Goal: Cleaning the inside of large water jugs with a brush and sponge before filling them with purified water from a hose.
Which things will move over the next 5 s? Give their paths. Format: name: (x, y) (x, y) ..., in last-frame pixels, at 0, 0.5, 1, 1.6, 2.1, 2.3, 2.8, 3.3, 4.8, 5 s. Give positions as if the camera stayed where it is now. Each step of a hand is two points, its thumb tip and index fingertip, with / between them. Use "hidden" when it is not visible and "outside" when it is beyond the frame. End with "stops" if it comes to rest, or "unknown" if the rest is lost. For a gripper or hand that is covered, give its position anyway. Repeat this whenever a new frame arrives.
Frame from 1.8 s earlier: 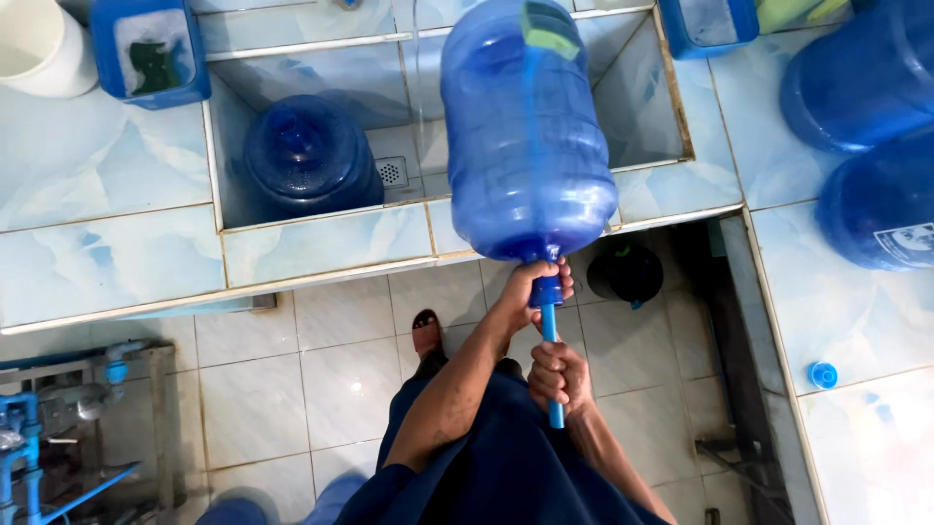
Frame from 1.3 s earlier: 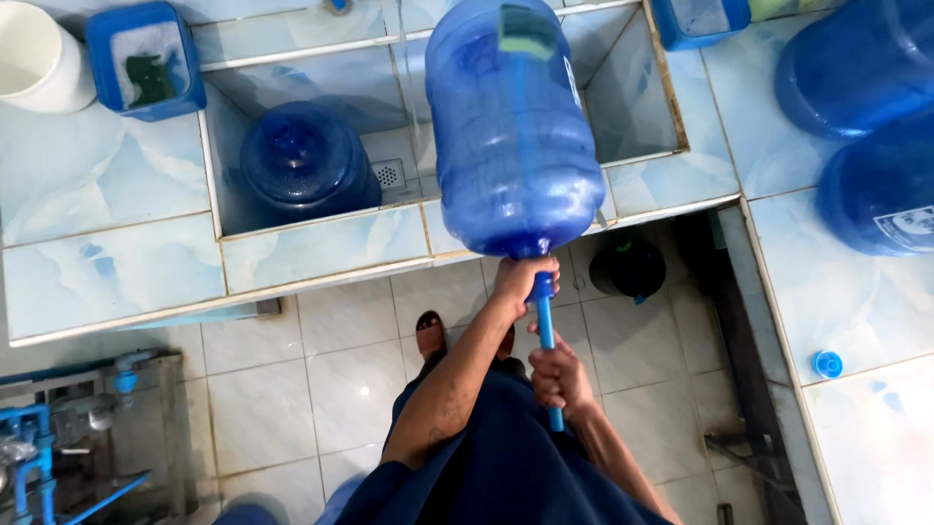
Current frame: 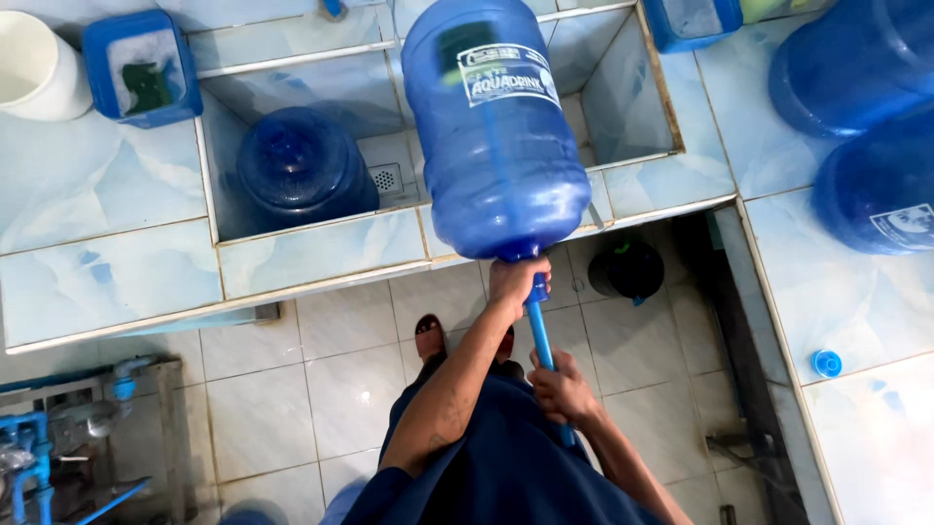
blue water jug with white label: (493, 128) (496, 127) (480, 119) (474, 121) (502, 120) (496, 116) (498, 116) (511, 110) (497, 117) (495, 116)
blue hooked cleaning rod: (522, 262) (526, 256) (528, 265) (538, 273) (542, 276) (542, 277) (549, 277) (550, 292) (557, 313) (565, 312)
yellow and green sponge: (467, 48) (452, 59) (455, 69) (460, 72) (472, 77) (517, 65) (498, 78) (486, 87) (515, 112) (522, 109)
left hand: (553, 265)/(546, 268) (559, 265)/(551, 264) (553, 247)/(533, 244) (550, 255)/(535, 252) (563, 249)/(549, 250) (560, 251)/(548, 251) (560, 250)/(547, 250) (562, 243)/(542, 243) (564, 242)/(555, 242) (567, 239)/(557, 239)
right hand: (534, 371)/(537, 364) (539, 372)/(544, 364) (545, 346)/(547, 370) (556, 324)/(550, 350) (558, 329)/(558, 361) (563, 332)/(554, 365) (566, 343)/(565, 372) (562, 342)/(563, 371) (565, 352)/(554, 350) (569, 327)/(554, 334)

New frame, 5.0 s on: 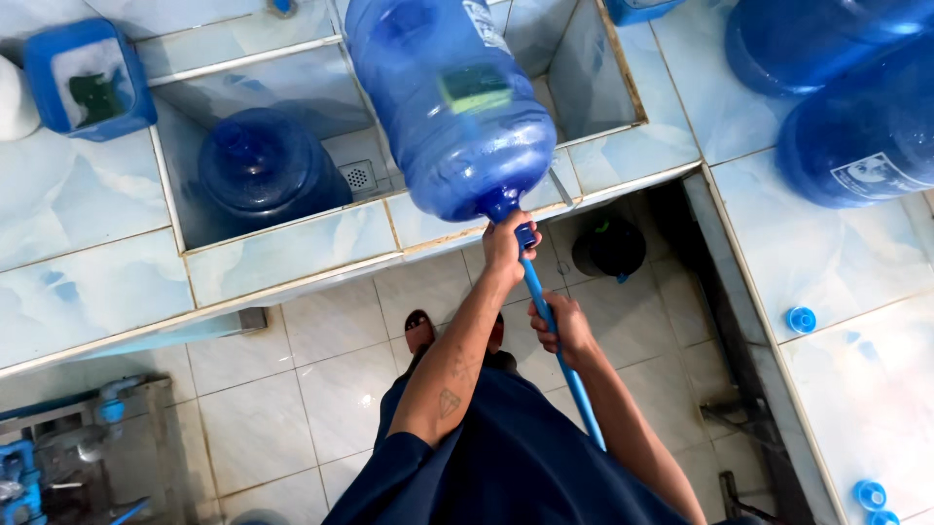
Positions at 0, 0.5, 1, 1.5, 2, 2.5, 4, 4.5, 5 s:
blue water jug with white label: (450, 99) (435, 103) (446, 100) (480, 97) (469, 100) (428, 104) (427, 116) (424, 105) (428, 102)
blue hooked cleaning rod: (536, 289) (525, 288) (526, 291) (533, 291) (534, 298) (535, 303) (534, 309) (544, 293) (544, 301)
yellow and green sponge: (474, 89) (455, 94) (479, 93) (474, 99) (462, 102) (463, 110) (497, 144) (452, 138) (455, 141)
left hand: (532, 217)/(524, 218) (526, 212)/(516, 219) (527, 218)/(522, 215) (536, 223)/(528, 223) (537, 225)/(526, 228) (525, 221)/(515, 225) (528, 226)/(519, 229) (527, 216)/(516, 219) (513, 210)/(505, 211)
right hand: (541, 303)/(527, 312) (530, 289)/(528, 324) (538, 293)/(531, 327) (533, 299)/(529, 330) (535, 303)/(533, 329) (538, 307)/(538, 341) (532, 292)/(533, 321) (533, 285)/(539, 311) (528, 289)/(538, 314)

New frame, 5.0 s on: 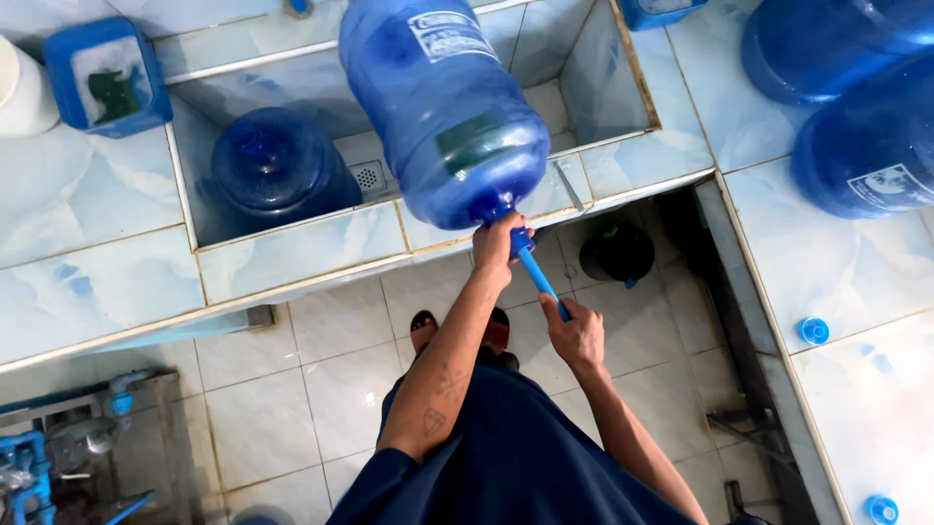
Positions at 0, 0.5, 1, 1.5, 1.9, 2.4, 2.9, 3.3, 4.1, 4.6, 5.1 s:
blue hooked cleaning rod: (558, 306) (570, 310) (559, 305) (536, 293) (543, 303) (547, 310) (585, 312) (568, 309) (539, 323) (548, 326) (561, 333)
yellow and green sponge: (471, 144) (457, 157) (505, 133) (527, 124) (515, 133) (492, 144) (444, 171) (464, 149) (502, 154) (492, 165) (484, 160)
right hand: (542, 294)/(552, 320) (550, 295)/(562, 320) (551, 298)/(557, 326) (539, 293)/(540, 326) (546, 296)/(544, 325) (540, 307)/(545, 333) (562, 300)/(577, 316) (552, 298)/(557, 320) (541, 329)/(546, 356) (544, 332)/(554, 359) (552, 336)/(565, 359)

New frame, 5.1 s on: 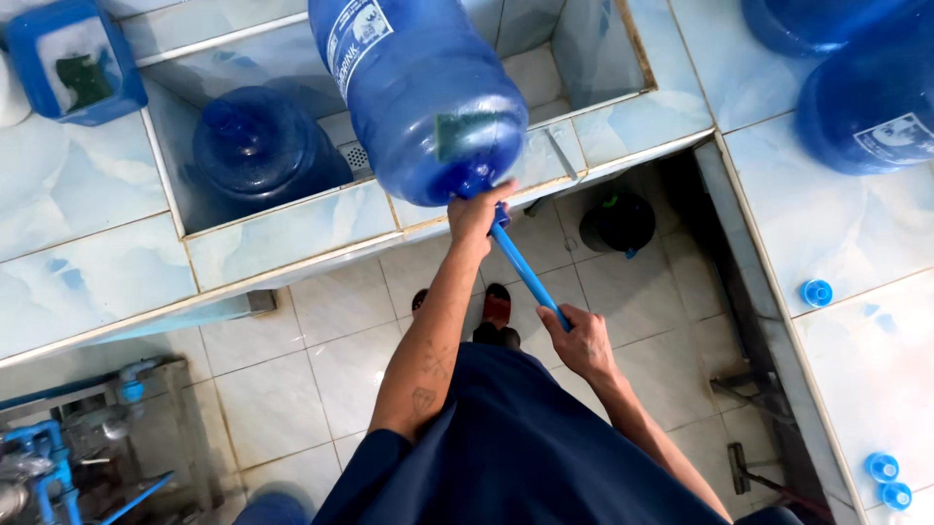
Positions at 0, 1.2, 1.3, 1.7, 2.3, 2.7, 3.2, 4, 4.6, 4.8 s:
blue water jug with white label: (417, 88) (405, 96) (417, 92) (429, 89) (465, 84) (478, 63) (481, 101) (459, 92) stops
blue hooked cleaning rod: (553, 309) (567, 312) (574, 317) (619, 315) (606, 259) (573, 214) (549, 185) (527, 51) (547, 70) (560, 88)
yellow and green sponge: (467, 134) (469, 137) (478, 140) (494, 139) (536, 98) (510, 60) (486, 68) (402, 48) (324, 62) (295, 67)
left hand: (511, 183)/(498, 189) (511, 193)/(501, 190) (504, 188)/(503, 184) (547, 180)/(536, 184) (565, 83)/(564, 100) (508, 36)/(521, 55) (479, 66)/(501, 82) (389, 32)/(399, 37) outside outside
right hand: (544, 312)/(558, 335) (559, 317)/(573, 335) (562, 318)/(576, 335) (598, 307)/(611, 311) (615, 293)/(598, 317) (575, 238)/(566, 263) (554, 203)/(550, 225) (542, 97)/(542, 124) (567, 102)/(571, 127) (571, 109)/(573, 135)

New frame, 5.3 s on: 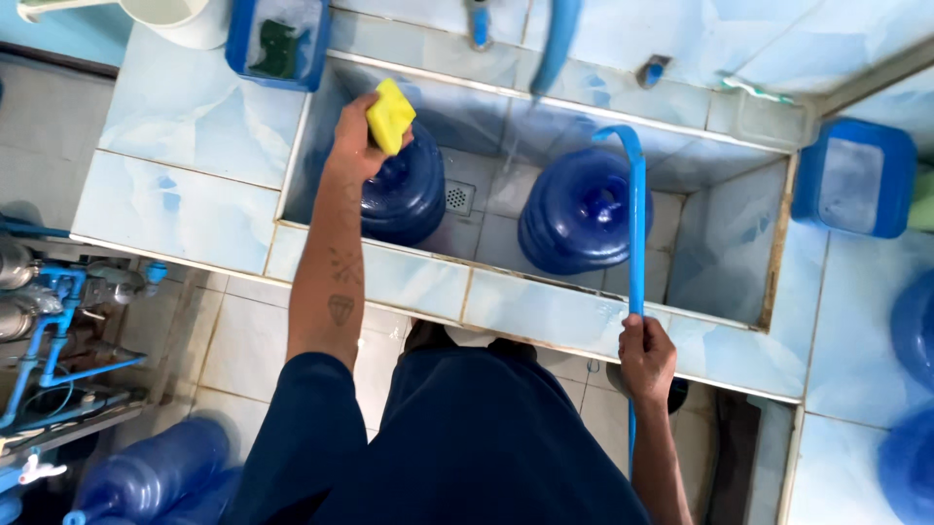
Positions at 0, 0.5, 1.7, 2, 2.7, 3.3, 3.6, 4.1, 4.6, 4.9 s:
blue water jug: (397, 187) (397, 187) (397, 187) (388, 165) (415, 178) (448, 195) (447, 196) (437, 204) (430, 207) (428, 210)
blue hooked cleaning rod: (636, 292) (509, 278) (421, 266) (427, 273) (488, 397) (467, 367) (460, 359) (440, 358) (428, 366) (422, 374)
yellow and green sponge: (390, 115) (375, 147) (349, 132) (361, 140) (383, 155) (406, 172) (398, 174) stops
left hand: (381, 94)/(394, 99) (368, 127)/(376, 132) (344, 137)/(371, 170) (383, 139)/(413, 158) (461, 246)/(469, 258) (492, 329)/(491, 324) (491, 333)/(487, 329) (462, 361)/(460, 360) (452, 365)/(451, 363) (448, 367)/(448, 363)
right hand: (633, 317)/(621, 334) (508, 299)/(505, 311) (424, 288)/(427, 266) (429, 287)/(428, 266) (453, 354)/(463, 321) (466, 427)/(468, 408) (451, 425)/(447, 408) (431, 419)/(418, 409) (419, 428)/(406, 417) (414, 436)/(400, 424)

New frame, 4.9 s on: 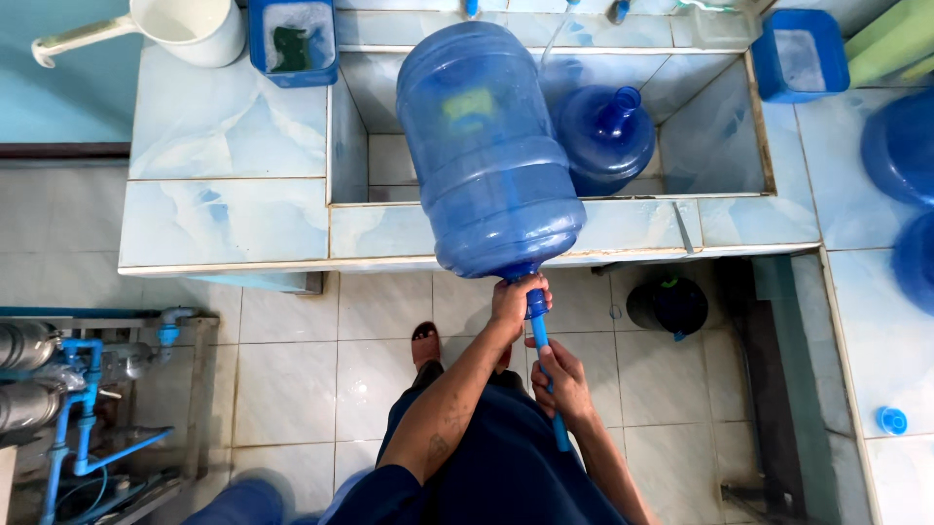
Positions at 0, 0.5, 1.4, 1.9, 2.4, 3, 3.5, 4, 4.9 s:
blue water jug: (489, 152) (490, 151) (495, 148) (500, 146) (500, 150) (509, 146) (502, 150) (517, 151) (510, 152)
blue hooked cleaning rod: (533, 289) (532, 290) (532, 284) (531, 268) (531, 269) (529, 264) (524, 266) (526, 269) (545, 300)
yellow and green sponge: (470, 106) (469, 104) (474, 104) (482, 94) (471, 99) (503, 94) (474, 108) (473, 116) (476, 120)
right hand: (545, 343)/(524, 343) (543, 341)/(522, 342) (540, 332)/(522, 336) (536, 322)/(526, 324) (536, 319)/(528, 326) (532, 313)/(527, 324) (534, 319)/(531, 334) (537, 321)/(532, 340) (546, 340)/(553, 324)

